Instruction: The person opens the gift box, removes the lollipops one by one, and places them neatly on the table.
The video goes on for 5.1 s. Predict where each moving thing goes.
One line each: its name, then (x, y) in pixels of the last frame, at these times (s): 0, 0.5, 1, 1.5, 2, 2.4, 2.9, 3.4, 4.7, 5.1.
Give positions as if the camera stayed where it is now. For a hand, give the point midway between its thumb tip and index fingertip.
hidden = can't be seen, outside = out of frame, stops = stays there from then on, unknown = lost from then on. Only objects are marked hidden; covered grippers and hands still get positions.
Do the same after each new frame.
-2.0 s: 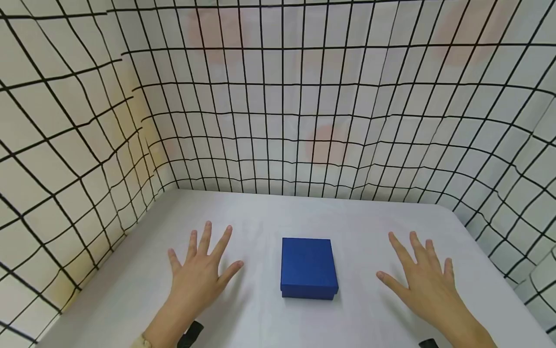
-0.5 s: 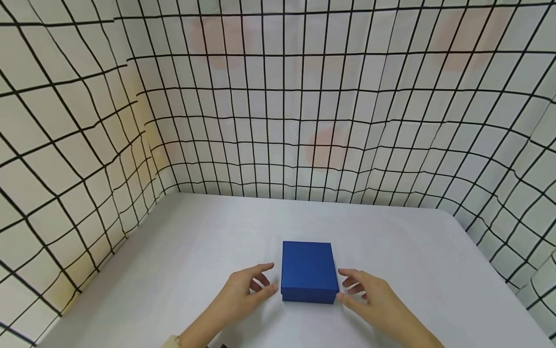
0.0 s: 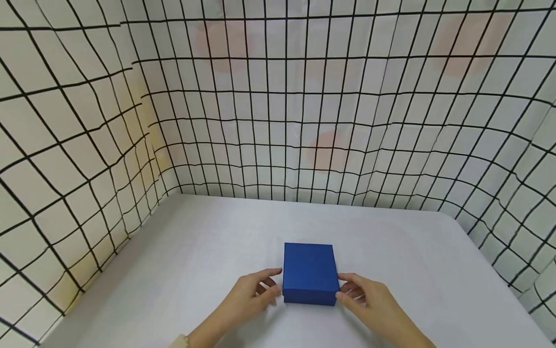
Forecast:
blue gift box lid: (310, 269) (311, 269) (313, 267) (312, 263) (312, 256) (304, 252) (281, 249) (255, 247) (224, 259) (224, 263)
left hand: (289, 278) (290, 277) (292, 276) (292, 272) (291, 267) (281, 261) (258, 256) (231, 256) (200, 259) (204, 266)
right hand: (338, 283) (338, 285) (338, 282) (340, 277) (340, 271) (332, 267) (311, 264) (285, 261) (254, 270) (251, 273)

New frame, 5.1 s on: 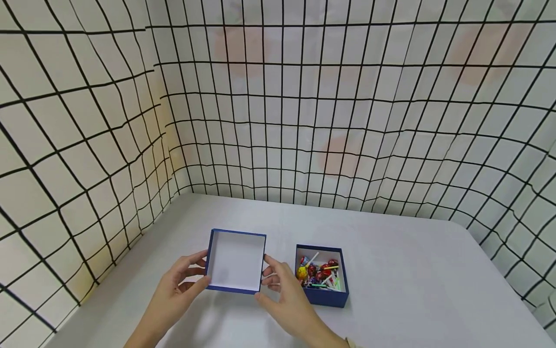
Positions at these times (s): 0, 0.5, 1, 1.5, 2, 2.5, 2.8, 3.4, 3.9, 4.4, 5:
left hand: (216, 264) (217, 276) (217, 277) (219, 278) (218, 279) (214, 275) (219, 267) (255, 271) (281, 276) (292, 276) (298, 278)
right hand: (262, 272) (261, 279) (260, 280) (260, 280) (257, 283) (256, 289) (263, 286) (309, 252) (324, 244) (324, 248) (323, 255)

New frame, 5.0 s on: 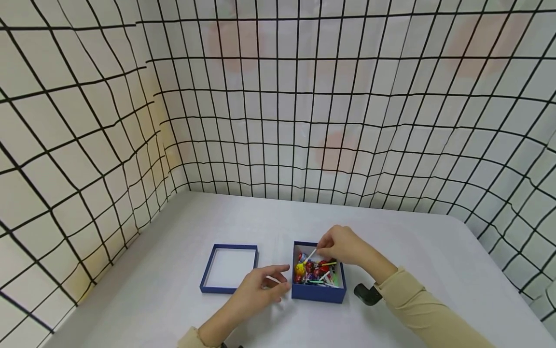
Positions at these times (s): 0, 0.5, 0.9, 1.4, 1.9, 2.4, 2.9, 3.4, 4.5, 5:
yellow lollipop with white stick: (303, 265) (303, 265) (303, 265) (302, 265) (304, 266) (305, 265) (310, 259) (325, 251) (360, 249) (365, 256)
right hand: (321, 252) (320, 255) (318, 253) (317, 251) (323, 256) (324, 257) (330, 252) (349, 246) (383, 249) (386, 258)

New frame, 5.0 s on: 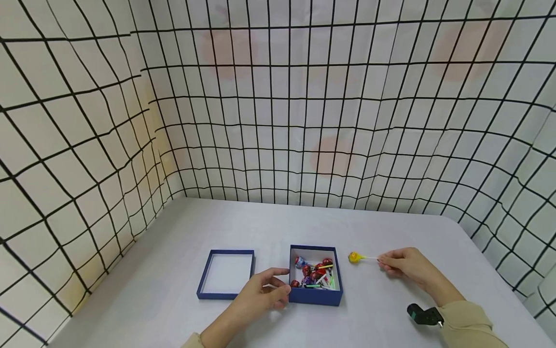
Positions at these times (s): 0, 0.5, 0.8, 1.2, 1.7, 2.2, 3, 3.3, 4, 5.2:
right hand: (382, 259) (382, 261) (383, 261) (386, 259) (384, 253) (369, 251) (339, 264) (332, 272) (323, 281) (320, 283)

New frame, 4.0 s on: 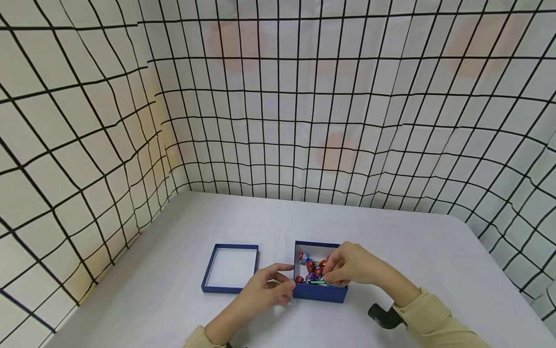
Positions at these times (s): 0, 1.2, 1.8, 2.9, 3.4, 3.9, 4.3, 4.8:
red lollipop with green stick: (306, 281) (306, 280) (305, 280) (306, 273) (312, 265) (323, 259) (334, 255) (347, 256)
right hand: (328, 278) (325, 280) (325, 281) (324, 267) (331, 258) (345, 252) (358, 252) (370, 251)

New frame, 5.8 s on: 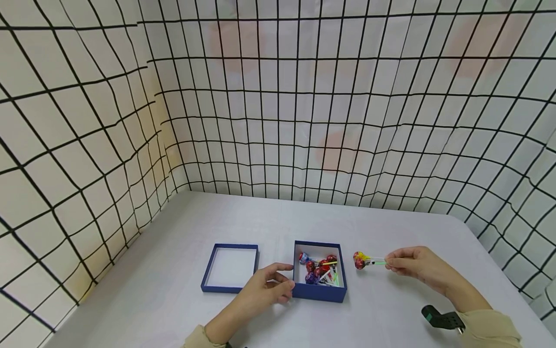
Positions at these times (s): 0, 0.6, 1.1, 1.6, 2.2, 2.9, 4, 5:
right hand: (388, 259) (389, 265) (390, 267) (390, 267) (390, 265) (379, 258) (339, 264) (331, 270)

